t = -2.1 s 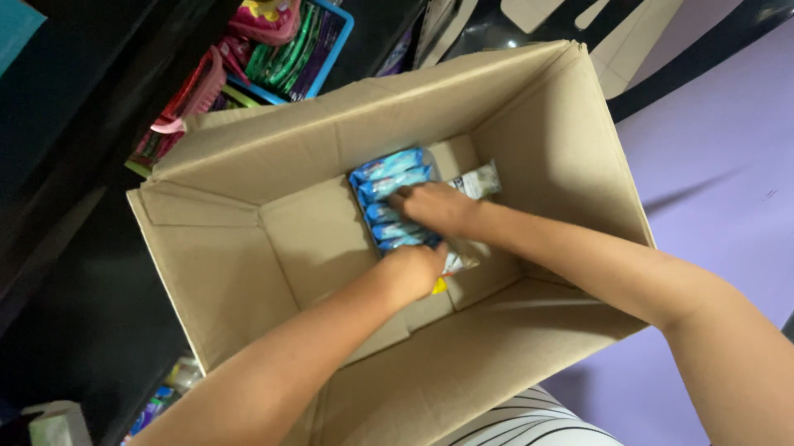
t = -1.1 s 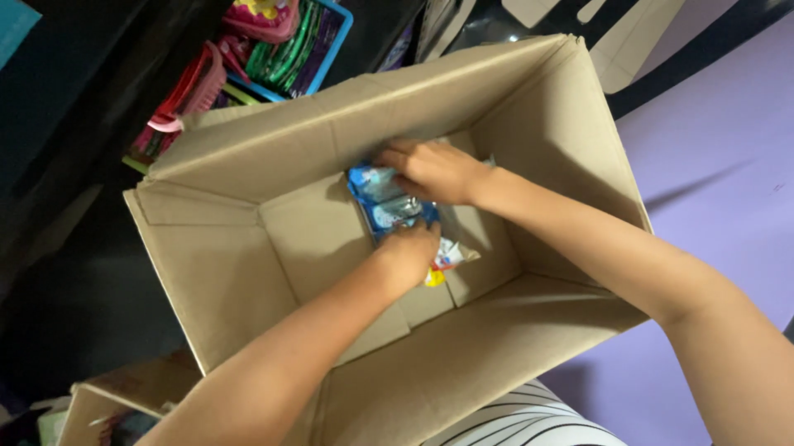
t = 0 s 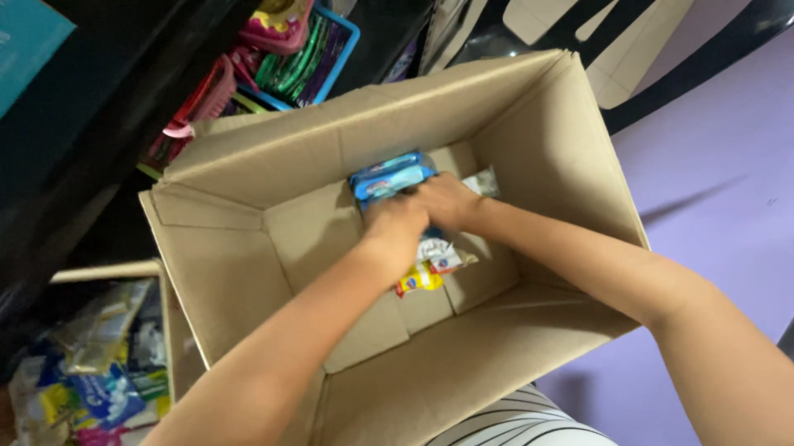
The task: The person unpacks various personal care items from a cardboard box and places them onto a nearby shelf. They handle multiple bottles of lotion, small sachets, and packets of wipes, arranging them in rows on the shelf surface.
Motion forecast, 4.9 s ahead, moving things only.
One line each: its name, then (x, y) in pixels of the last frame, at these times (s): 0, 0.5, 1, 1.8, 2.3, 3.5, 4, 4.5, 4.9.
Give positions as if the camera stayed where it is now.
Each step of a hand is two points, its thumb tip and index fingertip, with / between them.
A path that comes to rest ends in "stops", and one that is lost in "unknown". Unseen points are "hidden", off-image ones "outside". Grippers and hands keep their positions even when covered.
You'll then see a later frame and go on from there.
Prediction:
white and green soap sachet: (480, 185) (480, 185) (480, 185) (480, 185) hidden outside outside outside outside
white Bioderm soap sachet with dark blue lettering: (433, 253) (433, 253) (433, 253) (433, 253) (433, 253) (423, 83) (399, 98) (394, 107) (391, 107)
bundle of blue soap packets: (395, 188) (412, 191) (420, 204) (417, 201) (412, 202) (405, 194) stops
left hand: (406, 233)/(409, 230) (396, 184)/(395, 160) (398, 186)/(408, 172) (403, 205)/(409, 196) (409, 212)/(424, 211) (451, 102)/(435, 59) (426, 97)/(406, 61) (426, 106)/(403, 73) (425, 108)/(404, 75)
right hand: (420, 210)/(411, 204) (422, 219)/(410, 207) (432, 238)/(405, 229) (438, 246)/(410, 235) (450, 188)/(450, 189) outside outside outside outside

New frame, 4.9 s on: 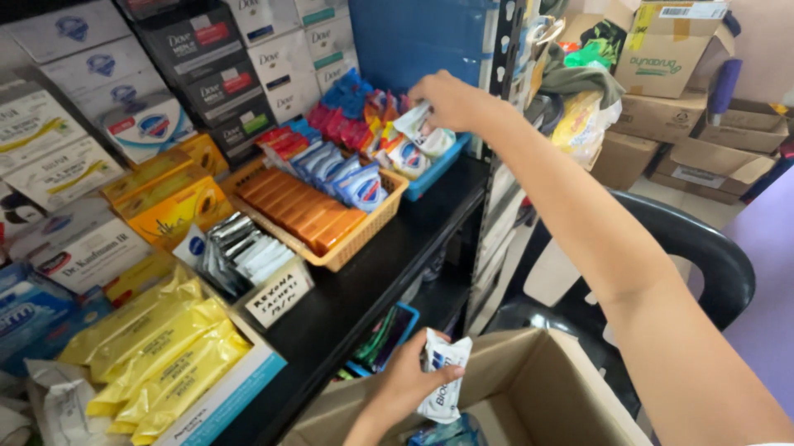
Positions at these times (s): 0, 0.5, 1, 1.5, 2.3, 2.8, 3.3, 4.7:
white and green soap sachet: (424, 129) (427, 126) (471, 146) (496, 162) (487, 164) (492, 165) (487, 161) (408, 56)
white Bioderm soap sachet with dark blue lettering: (443, 377) (445, 370) (424, 309) (451, 123) (453, 122) (435, 135) (422, 137) (376, 48)
left hand: (460, 372)/(446, 346) (458, 362)/(448, 332) (425, 290)/(421, 272) (461, 112)/(442, 106) (408, 158)/(395, 121) (405, 161)/(408, 127) (422, 136)/(413, 117) (420, 54)/(397, 33)
right hand: (427, 134)/(413, 109) (430, 134)/(420, 106) (477, 124)/(478, 91) (463, 162)/(463, 125) (452, 144)/(454, 119) (444, 157)/(453, 134) (437, 161)/(433, 133) (411, 94)/(402, 52)

